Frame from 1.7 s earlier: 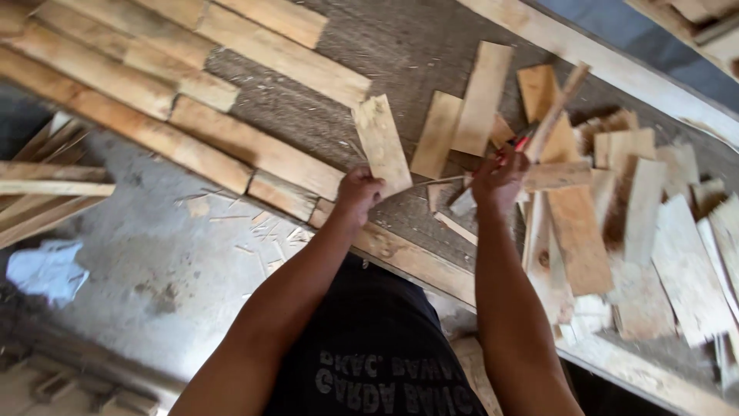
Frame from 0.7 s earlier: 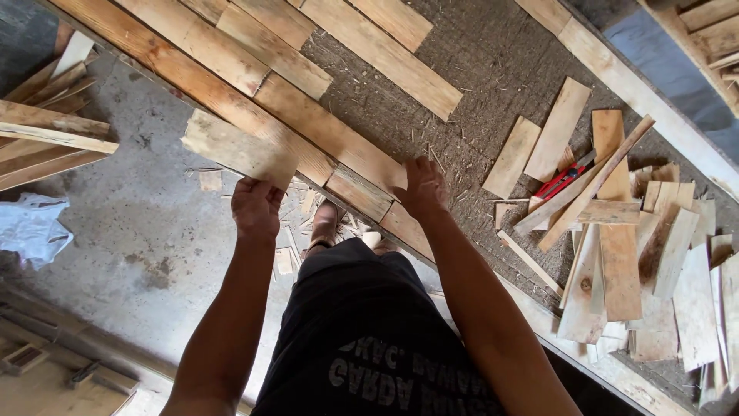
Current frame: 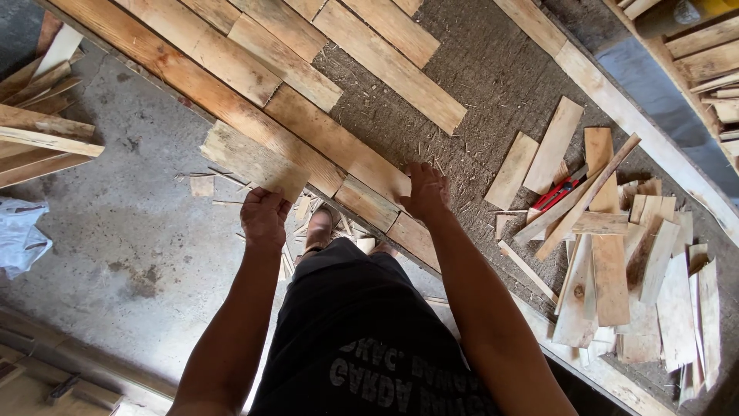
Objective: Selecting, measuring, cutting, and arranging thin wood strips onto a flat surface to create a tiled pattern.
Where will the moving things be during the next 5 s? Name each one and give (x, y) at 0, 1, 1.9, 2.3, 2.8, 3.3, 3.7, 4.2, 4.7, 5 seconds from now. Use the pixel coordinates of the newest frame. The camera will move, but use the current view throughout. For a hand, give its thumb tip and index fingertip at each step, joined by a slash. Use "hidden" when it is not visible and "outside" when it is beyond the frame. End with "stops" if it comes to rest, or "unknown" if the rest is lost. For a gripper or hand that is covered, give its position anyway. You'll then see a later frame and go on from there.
short pale wood strip: (254, 161) (268, 157) (295, 124) (294, 123) (329, 123) (359, 140) (385, 148) (375, 134) (334, 126) (316, 149)
long tan wood strip: (338, 144) (365, 153) (408, 196) (416, 193) (437, 197) stops
left hand: (279, 190)/(271, 188) (285, 189)/(281, 183) (311, 151)/(308, 151) (310, 150)/(307, 150) (340, 153)/(338, 150) (325, 117)/(316, 100) (339, 134)/(339, 134) (319, 132)/(322, 136) (286, 124)/(295, 116) (282, 118)/(292, 115)
right hand: (395, 201)/(407, 169) (433, 185)/(430, 183) (471, 224)/(470, 221) (478, 218)/(478, 214) (436, 182)/(437, 176) (391, 158)/(387, 151) (420, 148)/(415, 132) (405, 155)/(403, 145) (337, 152)/(349, 136) (348, 148)/(357, 125)

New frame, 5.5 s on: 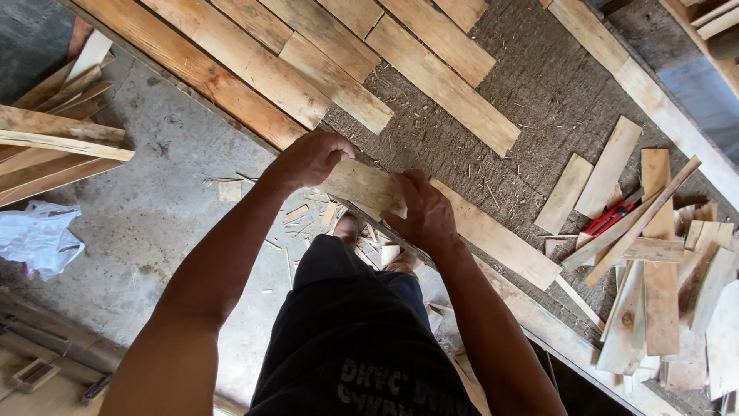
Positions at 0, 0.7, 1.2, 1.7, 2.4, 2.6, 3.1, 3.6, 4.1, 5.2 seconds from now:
short pale wood strip: (364, 188) (369, 143) (365, 139) (366, 141) (362, 140) (362, 140) (361, 143) (370, 154) stops
left hand: (346, 152)/(353, 157) (312, 121)/(315, 90) (310, 116)/(312, 87) (316, 118)/(312, 87) (318, 118)/(313, 85) (319, 118)/(313, 87) (322, 117)/(313, 89) (325, 120)/(315, 88) (382, 207)/(353, 152) (392, 209)/(367, 162)
right hand: (383, 218)/(395, 175) (388, 181)/(406, 144) (383, 177)/(401, 140) (384, 178)/(401, 142) (377, 177)/(397, 144) (375, 177)/(395, 140) (395, 162)/(397, 143) (437, 195)/(444, 166) (473, 247)/(487, 209) (453, 243)/(465, 202)

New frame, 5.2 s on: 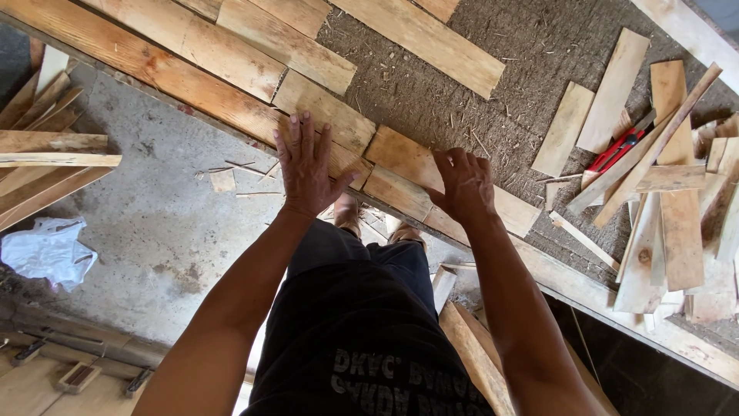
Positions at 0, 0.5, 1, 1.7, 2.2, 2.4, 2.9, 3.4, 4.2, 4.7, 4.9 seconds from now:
small grey-streaked wood piece: (397, 193) (397, 193) (397, 193) (408, 193) (411, 192) (412, 192) (412, 192) (393, 184) stops
left hand: (358, 169)/(324, 123) (357, 170)/(322, 122) (358, 173)/(319, 123) (369, 193)/(345, 159) (373, 191)/(343, 157) (375, 189)/(344, 157) (374, 188)/(344, 156) (376, 188)/(344, 155) (363, 181)/(324, 148) (292, 133)/(232, 108) (283, 126)/(208, 104)
right hand: (429, 195)/(436, 150) (425, 193)/(434, 150) (462, 175)/(462, 153) (436, 225)/(440, 200) (437, 232)/(436, 206) (439, 230)/(437, 204) (433, 218)/(431, 192) (433, 212)/(430, 186) (448, 208)/(450, 184) stops

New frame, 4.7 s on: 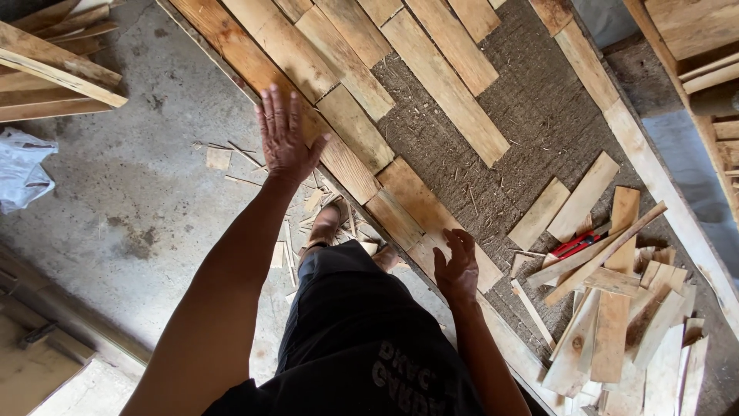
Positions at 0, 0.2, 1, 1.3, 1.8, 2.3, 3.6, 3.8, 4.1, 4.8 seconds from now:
left hand: (330, 133)/(292, 90) (325, 125)/(273, 78) (326, 131)/(270, 83) (330, 131)/(273, 82) (330, 129)/(275, 80) (327, 125)/(276, 78) (347, 82)/(339, 52) (348, 82)/(338, 52) (358, 117)/(359, 72) (370, 155)/(371, 104)
right hand: (435, 250)/(445, 230) (436, 249)/(446, 231) (400, 190)/(402, 175) (387, 177)/(386, 169) (388, 175)/(386, 172) (387, 176)/(386, 172) (400, 175)/(398, 170) (402, 170)/(401, 161) (392, 160)/(401, 136) (390, 153)/(393, 130)

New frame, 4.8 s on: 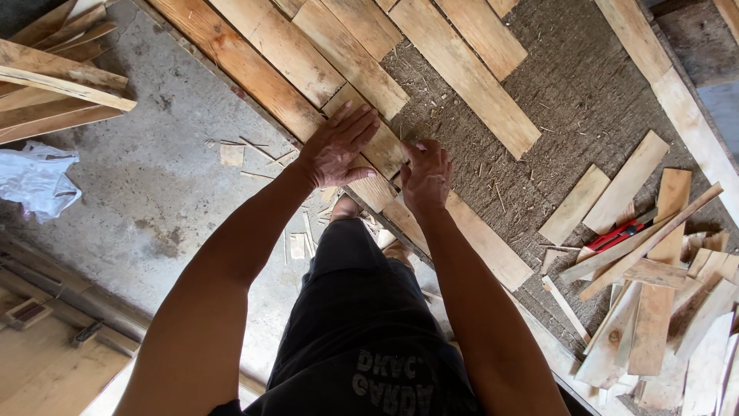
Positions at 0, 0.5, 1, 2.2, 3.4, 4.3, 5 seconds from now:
small grey-streaked wood piece: (402, 221) (402, 221) (402, 221) (417, 236) (415, 240) stops
left hand: (379, 177)/(375, 119) (378, 175)/(375, 120) (378, 178)/(375, 123) (422, 281)/(429, 244) (415, 275)/(425, 244) (403, 280)/(416, 248) (392, 278)/(420, 252)
right hand: (401, 168)/(402, 143) (405, 168)/(407, 146) (441, 235)/(451, 217) (436, 278)/(451, 258) (435, 281)/(451, 264) (434, 282)/(442, 267) (458, 261)/(479, 239)

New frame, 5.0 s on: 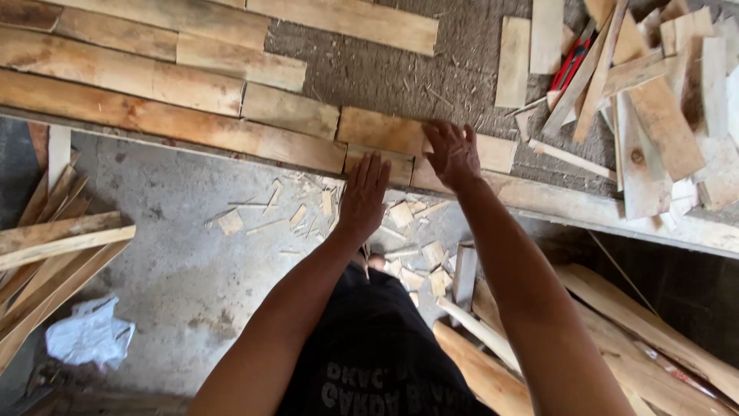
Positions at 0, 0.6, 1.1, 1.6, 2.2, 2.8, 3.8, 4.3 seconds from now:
left hand: (383, 208)/(384, 166) (384, 213)/(385, 167) (362, 207)/(335, 171) (358, 211)/(337, 173) (357, 213)/(352, 178) (361, 211)/(349, 175) (356, 176)/(325, 136) (363, 155)/(337, 127)
right hand: (425, 156)/(424, 125) (422, 162)/(424, 130) (420, 183)/(419, 179) (417, 187)/(413, 184) (417, 185)/(413, 182) (415, 184)/(411, 181) (471, 168)/(481, 157) (492, 161)/(507, 147)

